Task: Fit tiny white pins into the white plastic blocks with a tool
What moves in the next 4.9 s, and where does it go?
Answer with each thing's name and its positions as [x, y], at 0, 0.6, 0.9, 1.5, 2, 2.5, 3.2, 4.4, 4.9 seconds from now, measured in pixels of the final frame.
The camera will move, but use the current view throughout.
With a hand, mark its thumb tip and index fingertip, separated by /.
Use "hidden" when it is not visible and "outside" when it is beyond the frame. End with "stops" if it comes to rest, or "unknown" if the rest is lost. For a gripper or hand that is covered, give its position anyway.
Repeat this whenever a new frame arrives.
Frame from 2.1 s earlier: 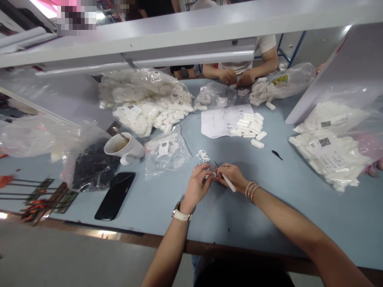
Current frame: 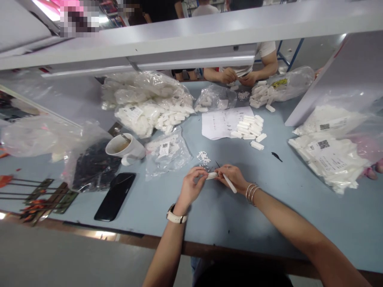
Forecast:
white-handled pointed tool: [228, 181] [228, 181] [228, 181] [230, 176] [229, 177] [229, 177] [228, 179] [231, 174] [234, 168]
left hand: [206, 175]/[208, 176] [212, 176]/[214, 176] [213, 176]/[213, 171] [201, 171]/[201, 170] [206, 173]/[208, 174] [210, 173]/[212, 173] [213, 173]/[214, 172] [209, 173]/[207, 168] [212, 174]/[211, 171]
right hand: [216, 176]/[219, 179] [217, 176]/[218, 178] [217, 176]/[219, 180] [220, 170]/[221, 174] [220, 170]/[221, 174] [220, 171]/[221, 175] [217, 173]/[220, 177] [219, 171]/[224, 174] [226, 162]/[226, 161]

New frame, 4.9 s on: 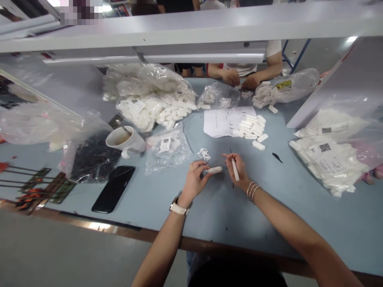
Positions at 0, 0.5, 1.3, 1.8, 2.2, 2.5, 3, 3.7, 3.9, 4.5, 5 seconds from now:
white-handled pointed tool: [235, 167] [242, 167] [238, 157] [235, 159] [236, 159] [234, 160] [232, 161] [229, 163] [228, 163] [231, 161] [239, 159]
left hand: [212, 172]/[211, 169] [216, 177]/[213, 172] [216, 177]/[213, 173] [215, 177]/[213, 173] [215, 177]/[213, 173] [215, 177]/[213, 173] [215, 176]/[214, 174] [219, 176]/[220, 172] [220, 176]/[220, 174] [219, 174]/[223, 171] [219, 175]/[224, 172]
right hand: [227, 160]/[227, 160] [232, 160]/[228, 167] [228, 160]/[227, 159] [225, 163]/[225, 164] [226, 162]/[225, 164] [224, 164]/[223, 165] [224, 164]/[222, 166] [221, 166]/[220, 166] [221, 167]/[220, 167] [224, 164]/[222, 165] [229, 162]/[227, 164]

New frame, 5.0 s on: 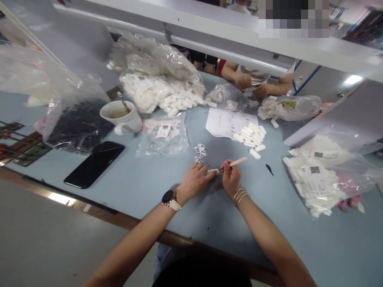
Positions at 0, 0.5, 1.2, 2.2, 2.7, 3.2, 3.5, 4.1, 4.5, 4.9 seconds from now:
white-handled pointed tool: [235, 163] [235, 163] [231, 161] [231, 165] [226, 165] [233, 164] stops

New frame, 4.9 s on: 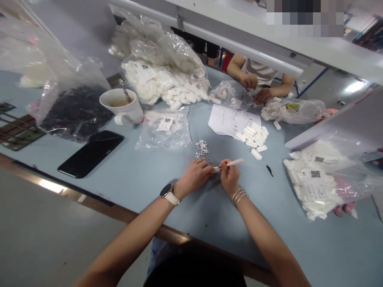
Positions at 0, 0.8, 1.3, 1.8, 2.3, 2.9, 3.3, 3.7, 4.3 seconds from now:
white-handled pointed tool: [232, 163] [233, 164] [231, 164] [225, 164] [232, 164] [229, 163] [222, 165] [234, 165] [230, 164]

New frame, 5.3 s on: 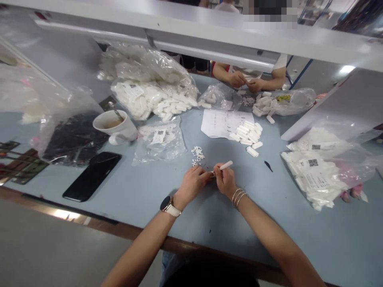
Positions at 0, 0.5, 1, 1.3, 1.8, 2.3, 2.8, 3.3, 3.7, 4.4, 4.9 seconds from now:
left hand: [210, 176]/[212, 176] [209, 176]/[209, 170] stops

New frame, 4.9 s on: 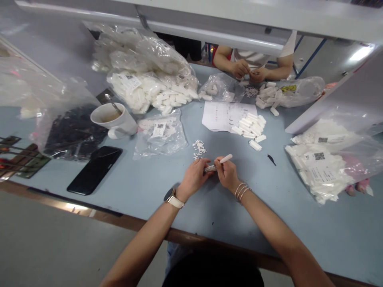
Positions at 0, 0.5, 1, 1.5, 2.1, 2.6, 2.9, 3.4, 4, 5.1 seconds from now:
white-handled pointed tool: [224, 160] [228, 161] [222, 161] [228, 161] [224, 160] [232, 159] [234, 160] [231, 159] [228, 159] [225, 160]
left hand: [210, 171]/[210, 163] [210, 171]/[210, 163] [210, 171]/[210, 163] [210, 171]/[210, 163] [210, 171]/[210, 163] [212, 173]/[211, 163] [210, 176]/[207, 165] [212, 173]/[208, 171] [212, 173]/[208, 171] [212, 173]/[210, 169]

